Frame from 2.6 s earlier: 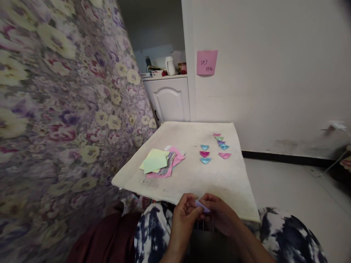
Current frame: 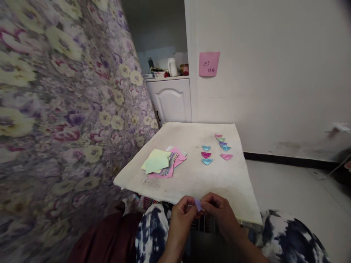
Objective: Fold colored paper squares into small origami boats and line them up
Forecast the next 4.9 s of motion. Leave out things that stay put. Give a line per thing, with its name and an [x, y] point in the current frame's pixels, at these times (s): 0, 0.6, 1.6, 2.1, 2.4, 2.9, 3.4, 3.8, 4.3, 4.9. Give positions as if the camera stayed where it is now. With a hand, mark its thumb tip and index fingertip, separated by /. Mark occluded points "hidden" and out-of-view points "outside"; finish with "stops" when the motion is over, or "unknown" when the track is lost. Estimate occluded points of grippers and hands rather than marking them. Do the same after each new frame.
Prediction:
left hand: [201, 206]/[199, 206] [199, 205]/[201, 207] [198, 203]/[198, 206] [198, 204]/[198, 208] [198, 206]/[198, 212] [197, 202]/[197, 207] [196, 200]/[197, 205] [191, 198]/[196, 207] [197, 207]/[196, 205] [193, 207]/[196, 209]
right hand: [202, 203]/[204, 209] [202, 207]/[201, 205] [205, 205]/[205, 204] [204, 203]/[206, 201] [202, 208]/[200, 206] [204, 205]/[204, 207] [202, 209]/[197, 204] [202, 203]/[202, 203] [203, 205]/[206, 204] [203, 205]/[204, 208]

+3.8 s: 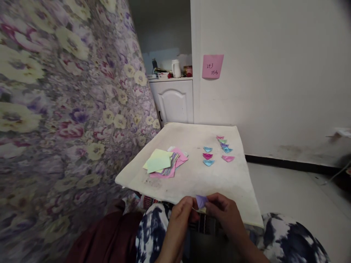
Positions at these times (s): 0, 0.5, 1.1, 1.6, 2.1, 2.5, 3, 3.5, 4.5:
left hand: [194, 198]/[198, 207] [199, 207]/[198, 205] [195, 207]/[198, 209] [195, 205]/[195, 208] [194, 204]/[194, 205] [200, 205]/[196, 198] [197, 209]/[198, 200] [196, 209]/[201, 204] [198, 205]/[197, 198]
right hand: [204, 203]/[204, 204] [205, 205]/[208, 205] [205, 206]/[205, 208] [205, 206]/[206, 209] [206, 204]/[208, 205] [208, 207]/[206, 210] stops

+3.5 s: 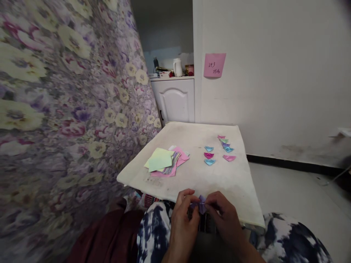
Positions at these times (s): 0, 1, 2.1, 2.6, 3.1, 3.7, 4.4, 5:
left hand: [197, 207]/[202, 203] [199, 204]/[198, 197] [200, 207]/[197, 196] [201, 207]/[197, 197] [198, 206]/[196, 196] [198, 208]/[198, 197] [200, 207]/[201, 198] [201, 203]/[203, 198]

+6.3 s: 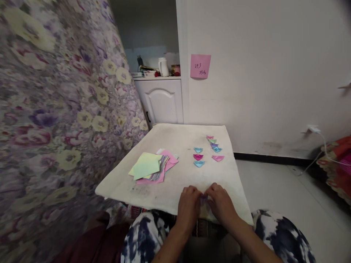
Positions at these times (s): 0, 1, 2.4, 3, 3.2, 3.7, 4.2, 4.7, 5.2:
purple origami paper boat: [203, 198] [203, 195] [199, 173] stops
light green paper square: [146, 168] [146, 168] [146, 168] [146, 168] [146, 168] [143, 170] [143, 171] [196, 191] [197, 194]
left hand: [199, 197]/[204, 198] [199, 195]/[201, 198] [190, 203]/[194, 194] [190, 202]/[194, 196] [183, 196]/[187, 193] [153, 173]/[154, 164] [153, 173]/[155, 175] [181, 199]/[177, 199] [193, 201]/[190, 193]
right hand: [210, 197]/[205, 198] [209, 194]/[207, 198] [203, 170]/[202, 173] [203, 167]/[202, 165] [212, 175]/[210, 177] [207, 200]/[206, 204] [206, 198]/[206, 202] [202, 199]/[198, 191] [202, 200]/[203, 197]

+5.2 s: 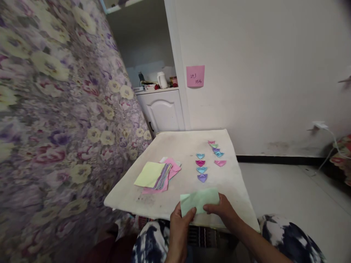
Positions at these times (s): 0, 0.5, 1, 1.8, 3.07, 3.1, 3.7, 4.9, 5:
light green paper square: [200, 201] [201, 201] [199, 205] [199, 210] [201, 206] stops
left hand: [196, 208]/[193, 200] [185, 202]/[185, 207] [188, 201]/[189, 203] [185, 199]/[186, 201] [211, 226]/[214, 219] [211, 226]/[214, 219] [210, 225]/[213, 215] [209, 218]/[214, 218] [208, 219]/[213, 218]
right hand: [205, 207]/[206, 203] [205, 205]/[208, 204] [203, 207]/[204, 205] [210, 205]/[210, 210] [218, 204]/[217, 210] [218, 204]/[217, 210] [219, 204]/[219, 212] [223, 210]/[217, 208] [223, 210]/[217, 207]

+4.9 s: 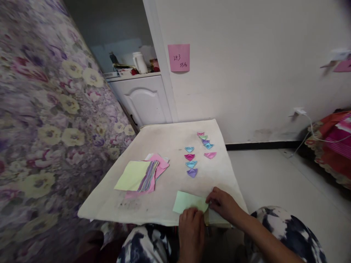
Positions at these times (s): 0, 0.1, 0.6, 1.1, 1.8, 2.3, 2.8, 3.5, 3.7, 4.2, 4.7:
light green paper square: [191, 204] [191, 203] [190, 203] [190, 203] [189, 202] [190, 202] [188, 204] [183, 206] stops
left hand: [199, 218]/[205, 216] [199, 218]/[204, 217] [197, 216]/[200, 219] [194, 211]/[196, 216] [194, 221]/[198, 219] [194, 221]/[193, 214] [185, 212]/[187, 211] [186, 214]/[182, 216] [186, 216]/[182, 207] [185, 218]/[184, 207] [194, 212]/[194, 212]
right hand: [214, 206]/[207, 205] [214, 206]/[208, 204] [210, 202]/[208, 204] [209, 201]/[208, 201] [210, 208]/[206, 208] [211, 206]/[206, 208] [210, 204]/[204, 209] [205, 206]/[200, 207] [201, 209]/[201, 210] [199, 204]/[204, 208] [197, 208]/[196, 196]

